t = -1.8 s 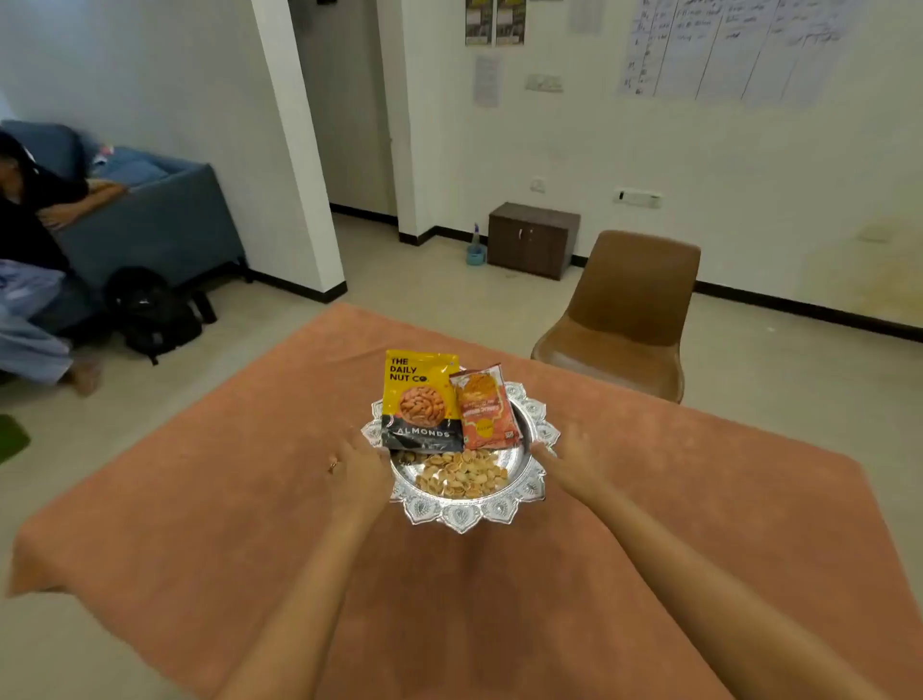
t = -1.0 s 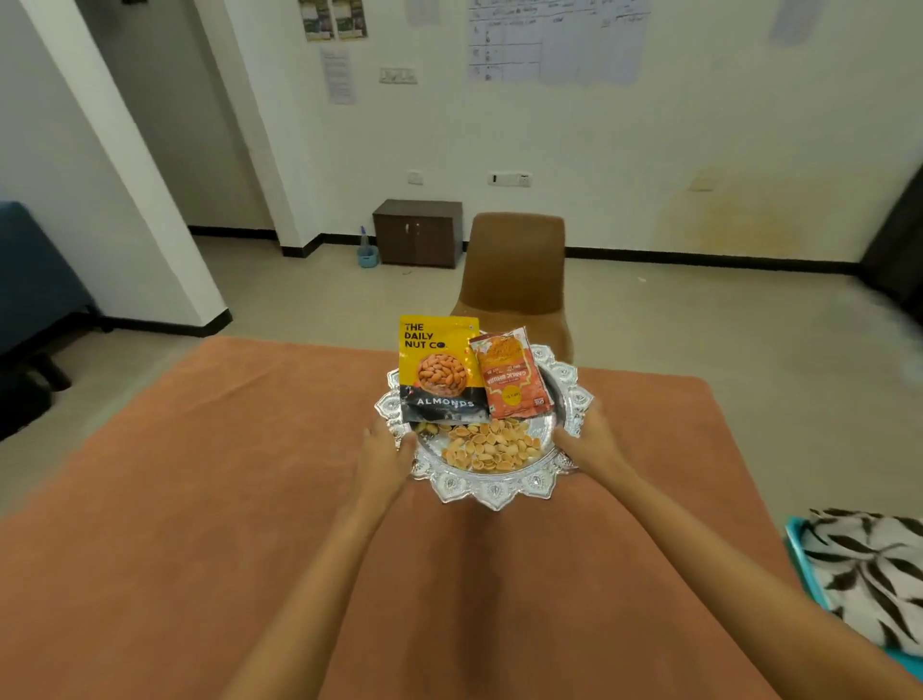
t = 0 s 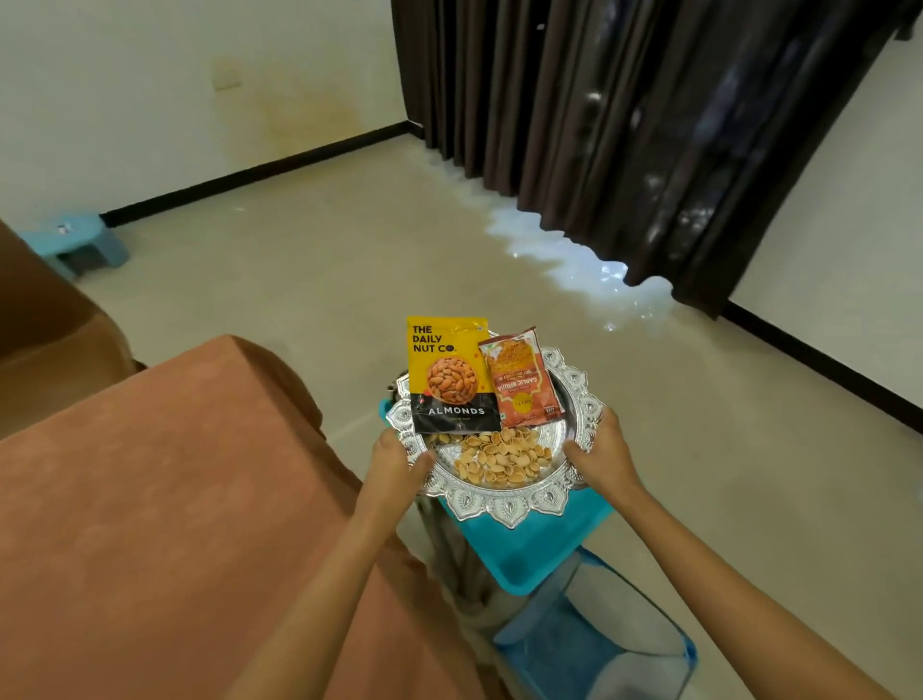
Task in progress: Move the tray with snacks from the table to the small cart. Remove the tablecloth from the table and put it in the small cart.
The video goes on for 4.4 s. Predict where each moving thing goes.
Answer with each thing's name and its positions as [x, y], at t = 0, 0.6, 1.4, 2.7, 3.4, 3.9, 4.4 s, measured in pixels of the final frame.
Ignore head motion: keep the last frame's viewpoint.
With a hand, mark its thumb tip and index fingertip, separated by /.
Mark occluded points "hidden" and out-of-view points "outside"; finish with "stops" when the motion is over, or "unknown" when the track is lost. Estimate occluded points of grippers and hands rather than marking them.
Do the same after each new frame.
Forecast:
silver tray with snacks: [495, 429] [535, 491] [520, 469] stops
orange-brown tablecloth: [187, 541] [187, 541] [187, 541] outside outside outside [125, 681]
left hand: [428, 451]/[410, 437] [487, 501]/[461, 482] [398, 471]/[366, 436] outside outside outside outside
right hand: [566, 442]/[589, 412] [595, 505]/[611, 470] [466, 464]/[494, 421] outside/[144, 629] outside outside outside

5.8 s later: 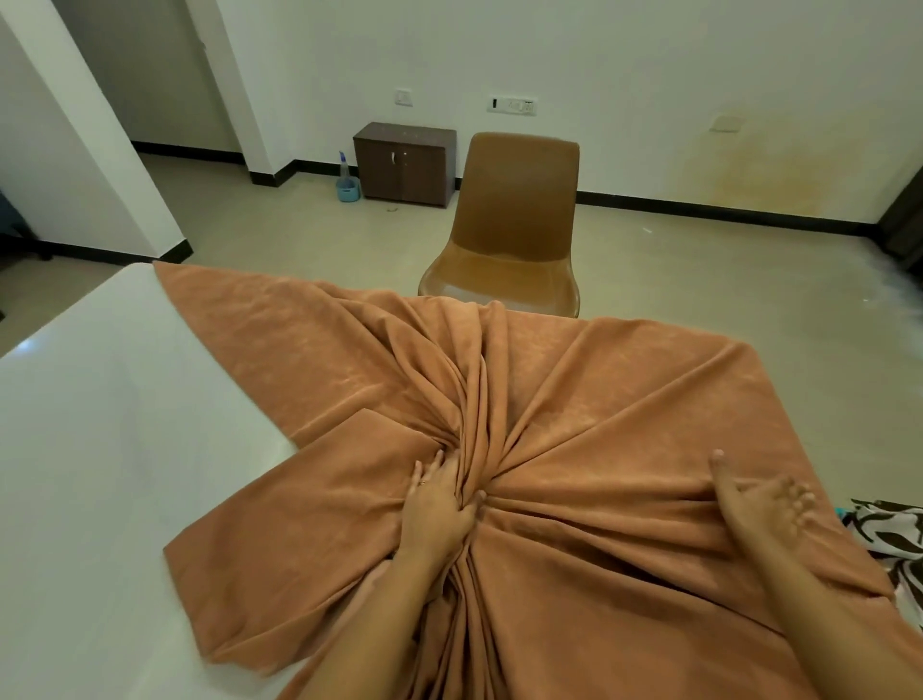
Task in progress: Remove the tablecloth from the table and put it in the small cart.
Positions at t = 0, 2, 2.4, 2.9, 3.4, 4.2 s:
orange-brown tablecloth: [505, 491] [542, 557] [537, 561] [491, 551] [500, 542] [517, 427]
left hand: [479, 483]/[457, 439] [458, 555]/[440, 459] [477, 528]/[431, 554] [354, 481]/[315, 469] [456, 478]/[434, 456] [532, 332]/[450, 261]
right hand: [714, 452]/[783, 484] [478, 679]/[560, 611] [487, 495]/[523, 473] [581, 476]/[620, 459] [514, 457]/[553, 435] [522, 341]/[568, 257]

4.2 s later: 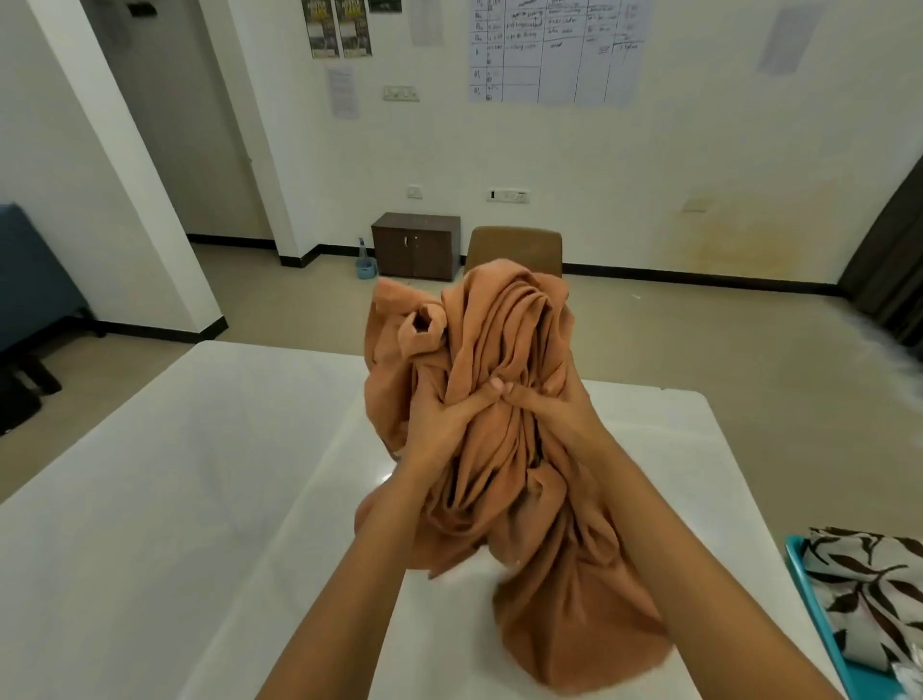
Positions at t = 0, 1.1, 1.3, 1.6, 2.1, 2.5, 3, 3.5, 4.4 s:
orange-brown tablecloth: [498, 440] [501, 531] [507, 527] [511, 532] [514, 533] [642, 582] outside outside outside
left hand: [501, 383]/[455, 343] [524, 472]/[492, 448] [510, 471]/[439, 456] [513, 475]/[434, 445] [543, 481]/[520, 467] [711, 531]/[671, 493] outside outside outside
right hand: [498, 388]/[526, 338] [519, 483]/[556, 462] [535, 474]/[560, 490] [583, 475]/[630, 488] [539, 468]/[563, 458] [722, 522]/[723, 509] outside outside outside

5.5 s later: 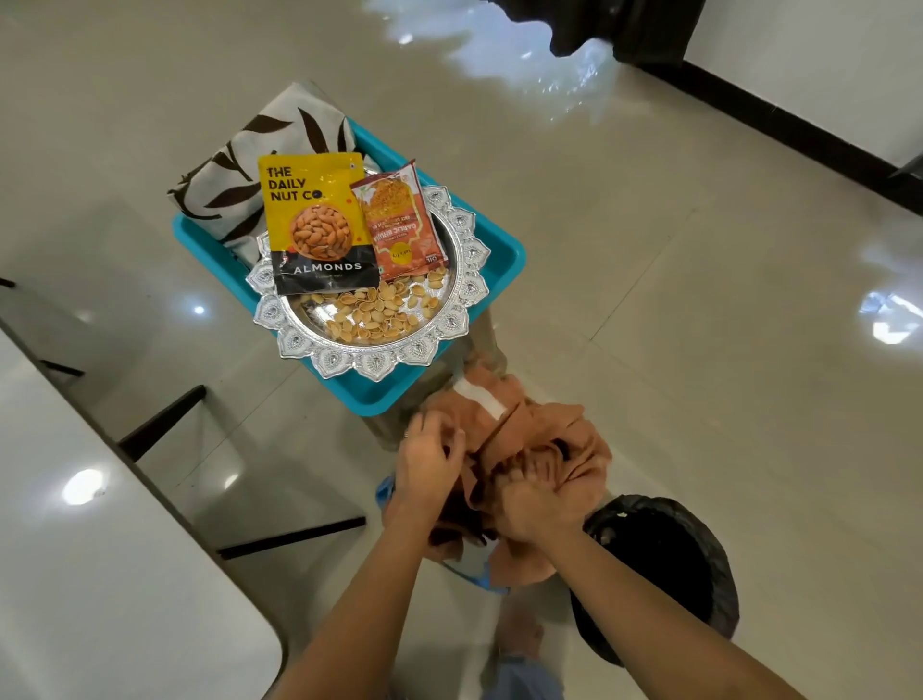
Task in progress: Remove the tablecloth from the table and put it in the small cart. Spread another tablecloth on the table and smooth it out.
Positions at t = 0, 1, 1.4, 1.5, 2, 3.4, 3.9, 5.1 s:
orange-brown tablecloth: [512, 462] [488, 464] [498, 466] [499, 466] [483, 474] hidden hidden hidden
brown and white leaf-print tablecloth: [252, 166] [252, 166] [252, 166] [252, 166] [252, 166] [263, 164] [298, 188] hidden
blue mesh laundry basket: [469, 541] [490, 474] [503, 472] [503, 470] [490, 480] hidden hidden hidden
left hand: [465, 434]/[449, 414] [430, 489]/[419, 436] [446, 462]/[449, 408] [446, 461]/[449, 406] [443, 496]/[433, 423] [139, 217]/[114, 189] [113, 225]/[92, 194] unknown
right hand: [492, 508]/[494, 490] [546, 468]/[559, 437] [546, 490]/[583, 482] [542, 488]/[584, 485] [515, 487]/[544, 444] [196, 204]/[170, 155] [216, 208]/[225, 202] unknown

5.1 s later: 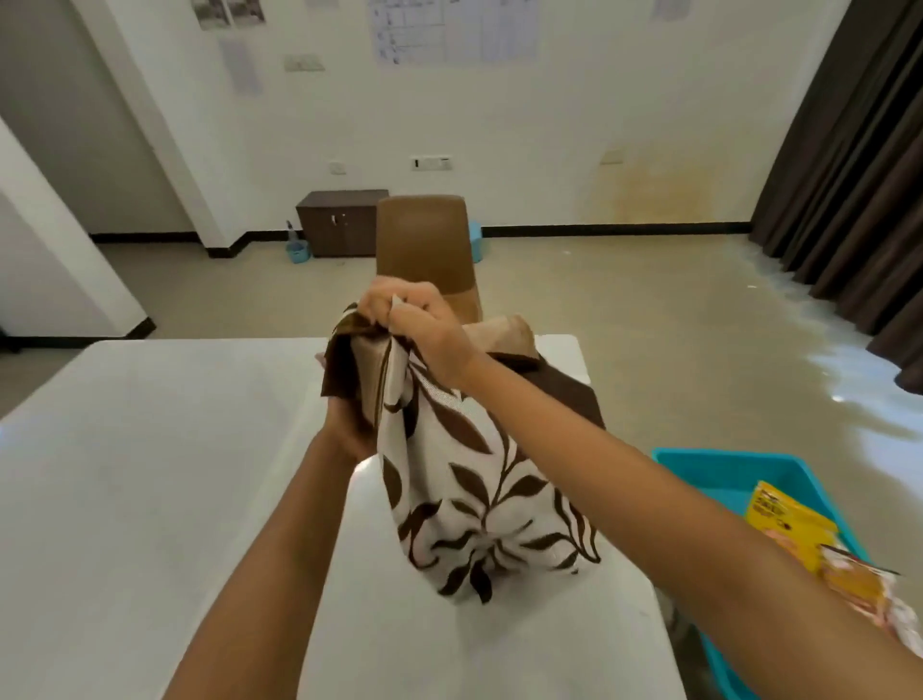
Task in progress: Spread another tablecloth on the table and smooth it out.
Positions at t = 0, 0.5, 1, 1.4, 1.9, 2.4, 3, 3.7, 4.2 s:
brown and white leaf-print tablecloth: [469, 455] [413, 580] [386, 575] [382, 565] [425, 552] [431, 525] [432, 529] [427, 524] [395, 535]
left hand: [342, 362]/[421, 371] [265, 575]/[274, 575] [199, 573]/[221, 527] [351, 540]/[342, 509] [368, 523]/[334, 521] [339, 509]/[348, 514] [350, 532]/[334, 496] [342, 544]/[353, 521] [288, 534]/[298, 513]
right hand: [366, 316]/[373, 343] [238, 606]/[213, 576] [441, 572]/[469, 520] [437, 567]/[467, 508] [487, 507]/[480, 458] [397, 496]/[398, 481] [417, 486]/[420, 473] [346, 518]/[395, 475] [413, 455]/[404, 448]

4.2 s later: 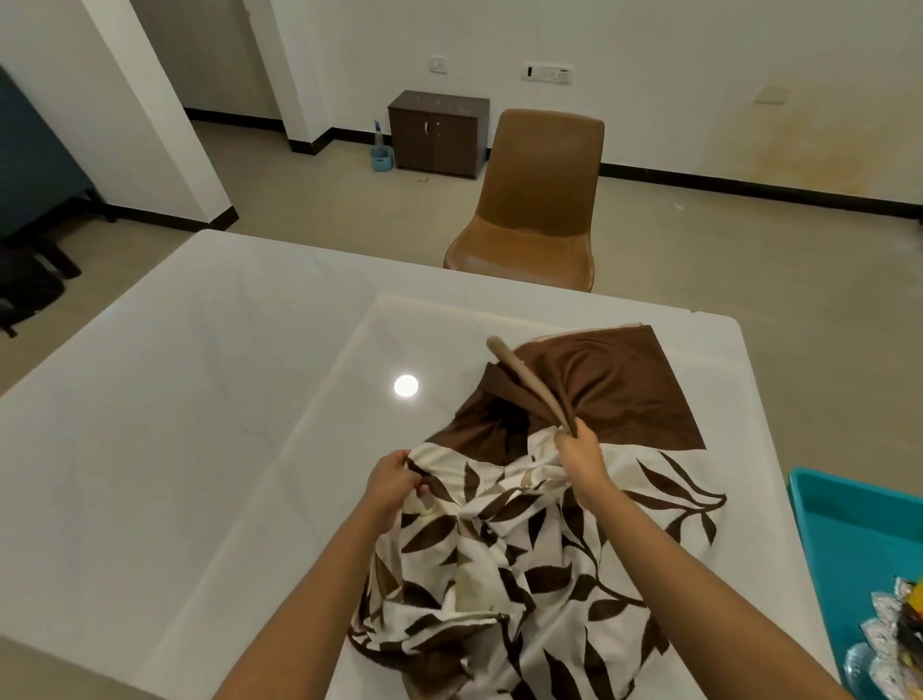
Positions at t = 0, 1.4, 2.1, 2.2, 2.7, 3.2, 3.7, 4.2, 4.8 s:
brown and white leaf-print tablecloth: [534, 520] [447, 457] [365, 433] [363, 436] [395, 487] [419, 493] [429, 496] [434, 518] [428, 514]
left hand: [415, 489]/[425, 468] [366, 315]/[370, 315] [434, 485]/[411, 440] [416, 465]/[409, 446] [418, 397]/[444, 423] [384, 464]/[368, 433] [338, 505]/[319, 468] [380, 450]/[371, 429] [345, 432]/[319, 420]
right hand: [562, 436]/[549, 423] [601, 457]/[636, 458] [429, 510]/[446, 470] [439, 509]/[438, 459] [464, 478]/[497, 449] [558, 476]/[546, 469] [677, 431]/[664, 410] [548, 442]/[538, 419] [643, 402]/[632, 398]

